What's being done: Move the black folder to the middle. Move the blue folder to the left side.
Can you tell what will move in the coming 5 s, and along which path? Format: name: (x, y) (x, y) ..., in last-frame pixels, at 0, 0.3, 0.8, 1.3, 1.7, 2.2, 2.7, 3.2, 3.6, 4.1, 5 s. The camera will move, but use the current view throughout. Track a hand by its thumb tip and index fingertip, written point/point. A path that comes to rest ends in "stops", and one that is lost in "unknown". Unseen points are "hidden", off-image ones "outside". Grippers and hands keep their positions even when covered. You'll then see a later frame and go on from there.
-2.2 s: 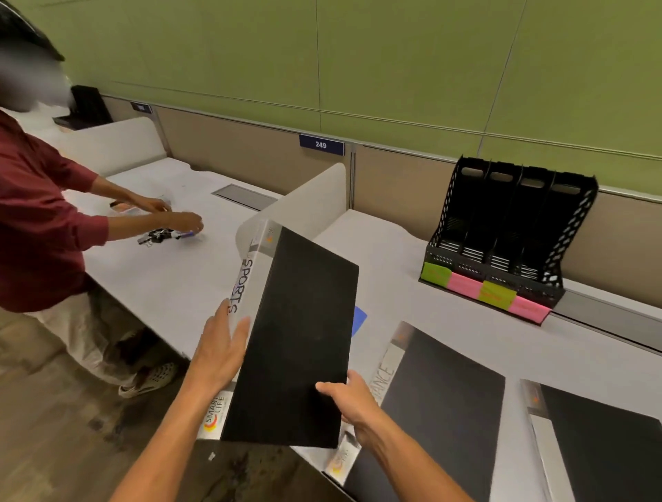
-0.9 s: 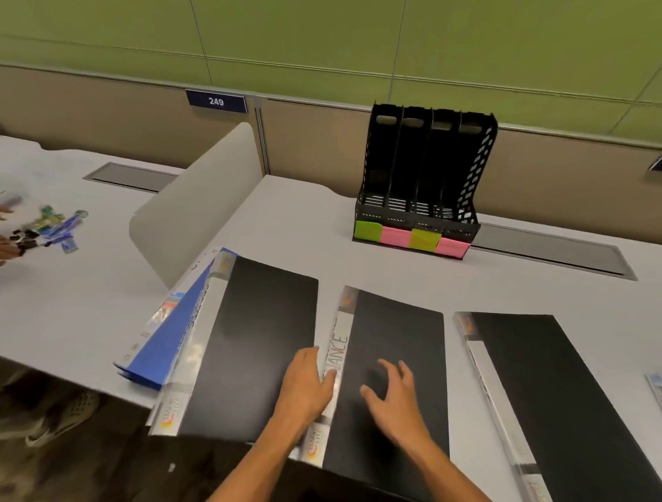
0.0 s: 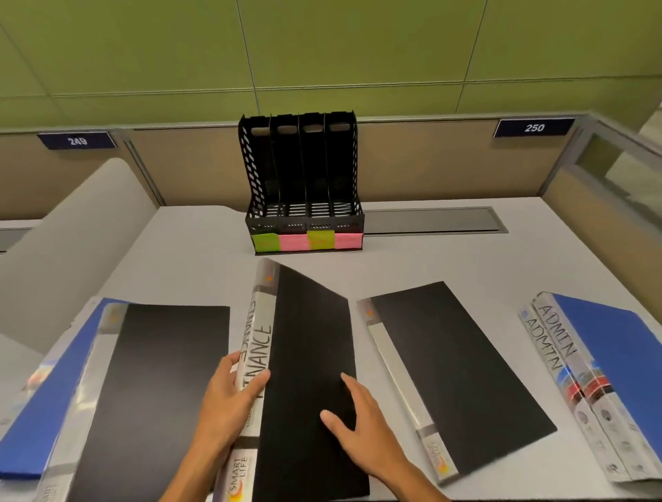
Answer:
black SPORTS folder: (145, 398) (145, 398) (145, 398) (145, 398) (145, 398) (145, 398) (145, 398) (145, 398) (145, 398) (180, 398) (278, 387)
black FINANCE folder: (298, 383) (339, 356) (455, 364) (456, 374) (452, 388) (445, 386) (450, 404) (443, 376) stops
left hand: (268, 374)/(255, 355) (299, 352)/(283, 331) (411, 357)/(398, 350) (418, 376)/(397, 361) (404, 372)/(389, 352) (404, 380)/(381, 359) (414, 401)/(392, 378) (376, 393)/(355, 375) (236, 398)/(226, 384) (128, 403)/(83, 392) (240, 399)/(206, 379)
right hand: (322, 409)/(342, 370) (368, 386)/(398, 338) (489, 368)/(501, 344) (484, 375)/(510, 353) (478, 405)/(500, 396) (474, 403)/(494, 374) (485, 423)/(500, 390) (480, 412)/(490, 380) (339, 391)/(344, 362) (208, 411)/(234, 366) (274, 410)/(312, 372)

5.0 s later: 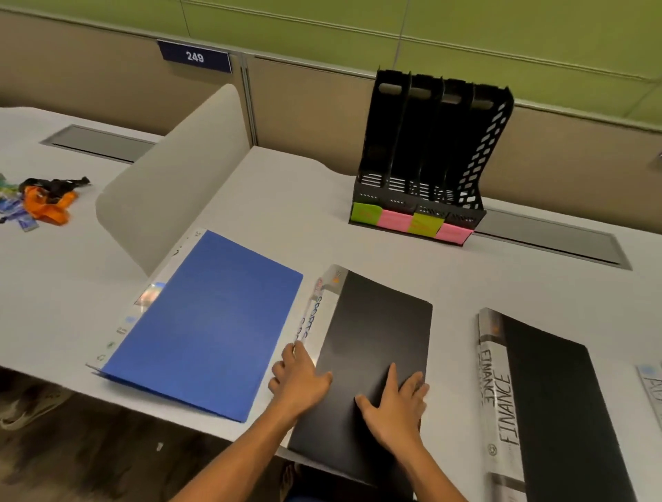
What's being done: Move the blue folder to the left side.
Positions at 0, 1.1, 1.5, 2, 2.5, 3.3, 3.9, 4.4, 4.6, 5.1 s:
black SPORTS folder: (362, 367) (391, 359) (391, 359) (391, 359) (391, 359) (389, 364) stops
black FINANCE folder: (548, 414) (548, 414) (548, 414) (548, 414) (548, 414) (548, 414) (554, 435) (530, 432) (528, 428) (530, 424)
plain blue folders: (202, 321) (202, 321) (213, 323) (235, 326) (224, 323) (248, 333) (240, 314) stops
left hand: (331, 371)/(296, 339) (279, 339)/(264, 316) (201, 327)/(128, 297) (215, 333)/(152, 308) (206, 330)/(141, 328) (236, 342)/(177, 319) (471, 408)/(448, 349) (538, 487)/(518, 405) (556, 481)/(534, 405) (588, 499)/(546, 413)
right hand: (360, 390)/(400, 363) (357, 385)/(381, 344) (307, 389)/(333, 339) (308, 393)/(325, 349) (308, 393)/(324, 350) (328, 387)/(348, 341) (472, 388)/(504, 364) (570, 431)/(615, 417) (598, 432)/(646, 416) outside

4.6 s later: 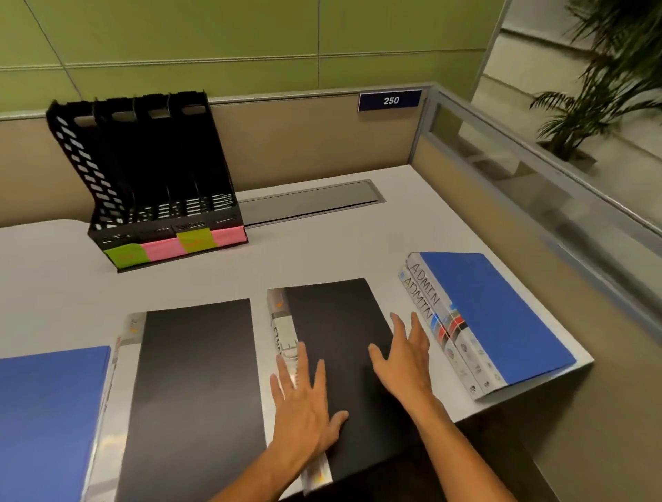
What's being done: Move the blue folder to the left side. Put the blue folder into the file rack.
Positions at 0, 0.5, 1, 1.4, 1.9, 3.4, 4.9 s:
black FINANCE folder: (336, 373) (341, 366) (325, 362) (306, 312) stops
blue ADMIN binder: (484, 314) (487, 315) (449, 318) (444, 315) (449, 317) (349, 188) (206, 114)
left hand: (349, 409)/(319, 355) (372, 407)/(336, 354) (353, 393)/(320, 345) (370, 363)/(341, 327) (436, 333)/(424, 314) (340, 256)/(318, 254) (208, 219)/(185, 197)
right hand: (368, 347)/(394, 314) (434, 336)/(450, 294) (393, 343)/(404, 295) (386, 321)/(410, 289) (443, 337)/(469, 324) (287, 247)/(333, 217) (212, 162)/(235, 172)

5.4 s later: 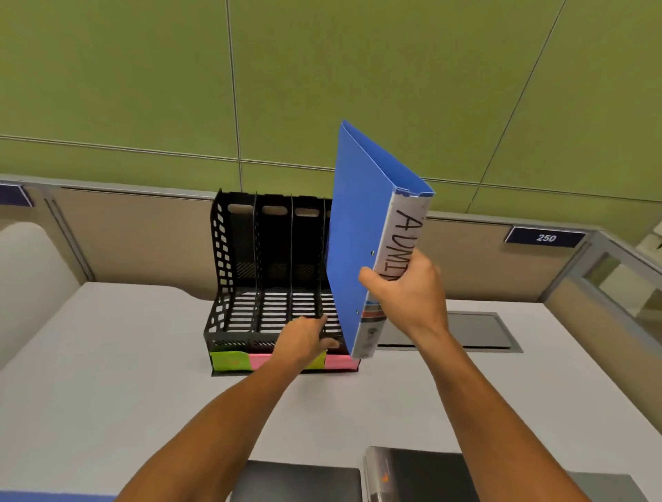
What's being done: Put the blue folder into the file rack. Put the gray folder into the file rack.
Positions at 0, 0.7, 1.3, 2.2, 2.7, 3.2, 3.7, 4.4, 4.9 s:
blue ADMIN binder: (372, 238) (348, 248) (349, 246) (335, 271) stops
gray ADMIN binder: (608, 489) (608, 489) (608, 489) (608, 489) (608, 489) (608, 489) (608, 489) outside outside
left hand: (336, 340)/(322, 320) (324, 344)/(311, 336) (323, 345)/(311, 327) (325, 352)/(317, 326) (355, 382)/(324, 332) (463, 498)/(422, 424) outside outside outside
right hand: (363, 270)/(375, 263) (331, 290)/(348, 283) (334, 285)/(348, 276) (325, 331)/(339, 294) (368, 396)/(397, 360) outside outside outside outside

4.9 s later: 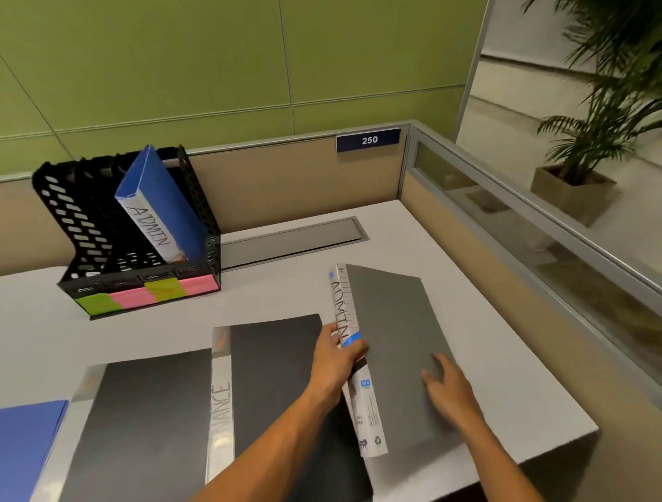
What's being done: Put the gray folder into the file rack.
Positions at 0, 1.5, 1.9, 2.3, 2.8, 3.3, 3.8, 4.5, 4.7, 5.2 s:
gray ADMIN binder: (393, 352) (169, 204) (157, 184) (173, 173) (176, 166) (193, 185) (164, 186) (170, 200) (175, 207) (175, 207)
left hand: (369, 349)/(354, 332) (144, 275)/(137, 252) (181, 269)/(168, 240) (197, 276)/(165, 240) (190, 278)/(168, 241) (190, 275)/(165, 238) (194, 276)/(165, 241) (178, 265)/(148, 232) (168, 275)/(139, 243) (200, 351)/(190, 329)
right hand: (425, 373)/(434, 354) (139, 215)/(144, 205) (130, 188)/(135, 182) (144, 186)/(159, 174) (149, 190)/(170, 174) (168, 219)/(187, 199) (110, 176)/(124, 136) (130, 216)/(136, 167) (129, 232)/(154, 187) (195, 343)/(223, 293)

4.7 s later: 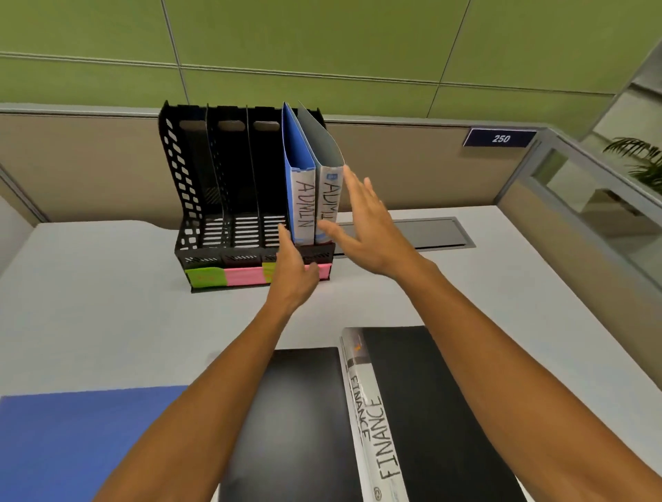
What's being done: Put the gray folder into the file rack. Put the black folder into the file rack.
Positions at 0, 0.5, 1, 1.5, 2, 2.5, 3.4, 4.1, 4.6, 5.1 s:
black FINANCE folder: (419, 414) (419, 414) (410, 423) (408, 411) (419, 376) (444, 276) (309, 233) (351, 171) (305, 124) (292, 115)
left hand: (311, 265)/(281, 222) (364, 363)/(341, 333) (398, 462)/(378, 445) (417, 459)/(388, 441) (476, 461)/(455, 426) (509, 437)/(486, 383) (294, 363)/(249, 297) (264, 245)/(252, 215) (267, 272)/(249, 236) (261, 272)/(234, 228)
right hand: (319, 218)/(346, 166) (390, 364)/(405, 305) (428, 476)/(456, 411) (443, 488)/(458, 428) (485, 460)/(496, 403) (531, 453)/(581, 342) (246, 312)/(262, 283) (286, 218)/(296, 216) (268, 158)/(276, 154) (257, 158)/(267, 150)

